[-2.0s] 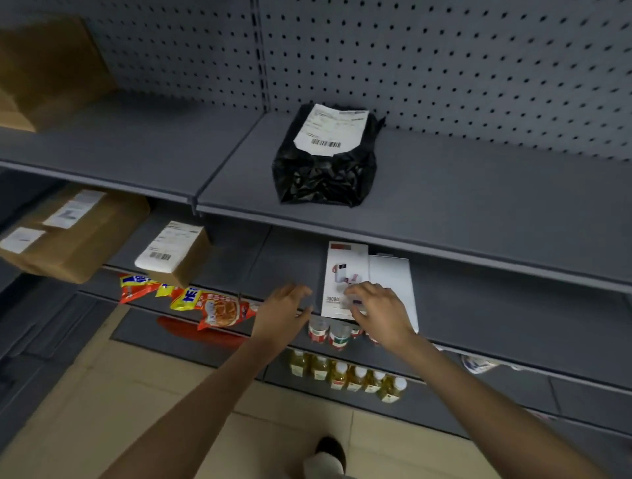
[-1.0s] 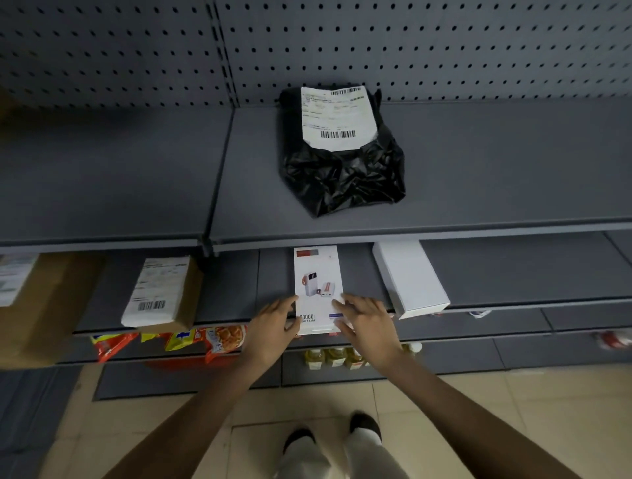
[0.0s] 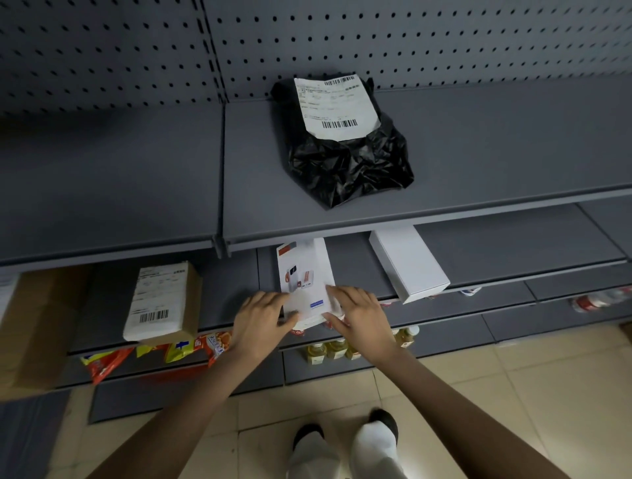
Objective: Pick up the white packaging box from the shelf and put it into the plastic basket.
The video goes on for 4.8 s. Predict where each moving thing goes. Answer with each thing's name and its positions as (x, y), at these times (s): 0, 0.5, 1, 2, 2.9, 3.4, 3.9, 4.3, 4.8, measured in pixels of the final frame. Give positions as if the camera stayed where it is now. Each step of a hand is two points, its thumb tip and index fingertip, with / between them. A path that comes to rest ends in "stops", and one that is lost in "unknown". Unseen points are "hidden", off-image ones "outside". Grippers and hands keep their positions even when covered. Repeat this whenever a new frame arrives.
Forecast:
white box with product picture and shipping label: (308, 282) (275, 286) (249, 294) (272, 304) (273, 293) (301, 280) (412, 279) (616, 311) outside
left hand: (300, 313)/(289, 291) (277, 304)/(276, 288) (236, 326)/(227, 306) (252, 322)/(245, 295) (252, 326)/(246, 295) (268, 308)/(268, 280) (363, 306)/(361, 300) (517, 320)/(523, 315) outside
right hand: (325, 314)/(331, 289) (314, 315)/(309, 300) (310, 321)/(304, 306) (299, 329)/(302, 306) (296, 322)/(299, 297) (321, 304)/(321, 293) (436, 314)/(432, 299) outside/(627, 343) outside

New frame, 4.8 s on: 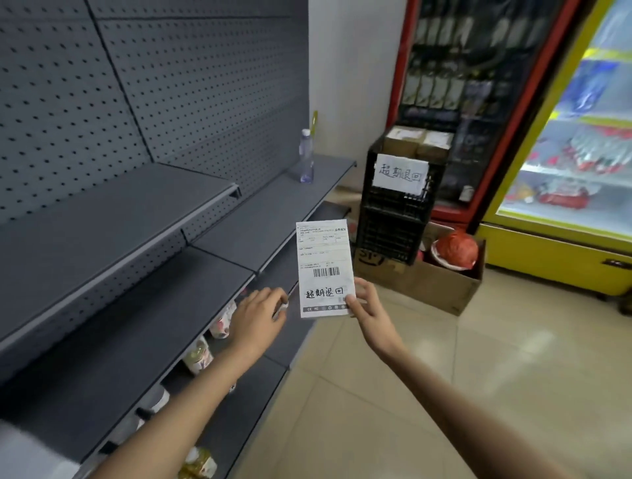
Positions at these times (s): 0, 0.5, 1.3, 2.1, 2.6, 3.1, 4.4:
white box with product picture and shipping label: (325, 269) (397, 210) (420, 145) (423, 141) (419, 160) (420, 171) (429, 147)
left hand: (280, 315)/(281, 307) (356, 240)/(357, 234) (392, 160)/(394, 157) (413, 147)/(413, 144) (409, 160)/(409, 159) (407, 160)/(409, 158) (403, 133)/(402, 131)
right hand: (347, 297)/(346, 284) (410, 231)/(413, 224) (427, 155)/(432, 152) (429, 140)/(433, 141) (424, 155)/(430, 156) (425, 165)/(428, 163) (423, 132)/(422, 130)

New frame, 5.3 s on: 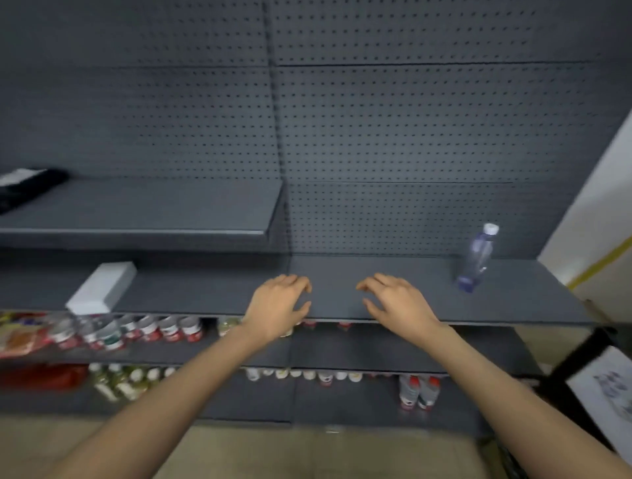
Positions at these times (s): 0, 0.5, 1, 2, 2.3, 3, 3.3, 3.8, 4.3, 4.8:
plain white box with hang tab and shipping label: (102, 287) (102, 287) (102, 287) (102, 287) (105, 286) (96, 297) (106, 292) (85, 286) (74, 281) (59, 291)
left hand: (309, 302)/(306, 291) (67, 365)/(60, 358) outside (20, 291)/(27, 278) (50, 293)/(59, 284) (51, 303)/(59, 301) (66, 299)/(77, 296) (50, 275)/(63, 265) (35, 284)/(52, 284) (13, 301)/(26, 291)
right hand: (364, 297)/(359, 285) (133, 336)/(126, 326) (32, 314)/(22, 311) (51, 283)/(57, 275) (87, 291)/(103, 281) (73, 303)/(97, 299) (73, 301)/(98, 291) (58, 300)/(66, 284) (65, 301)/(76, 289) (48, 304)/(55, 292)

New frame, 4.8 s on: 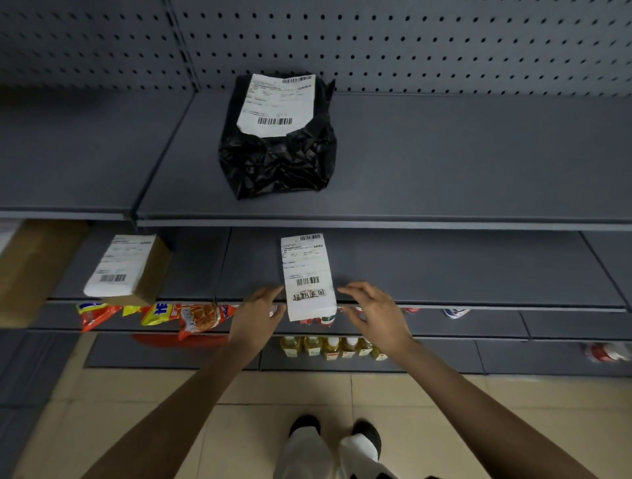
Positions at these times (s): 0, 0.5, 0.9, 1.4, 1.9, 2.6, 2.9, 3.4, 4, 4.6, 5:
plain white box with hang tab and shipping label: (307, 277) (309, 275) (307, 289) (309, 290) (341, 296) (631, 320) outside outside outside outside outside
left hand: (284, 303)/(283, 284) (294, 296)/(291, 290) (285, 316)/(284, 305) (267, 308)/(265, 304) (290, 304)/(287, 294) (532, 305)/(531, 296) outside outside outside outside outside
right hand: (346, 309)/(342, 289) (328, 297)/(334, 276) (322, 318)/(330, 298) (321, 297)/(328, 303) (353, 310)/(360, 311) outside outside outside outside outside outside

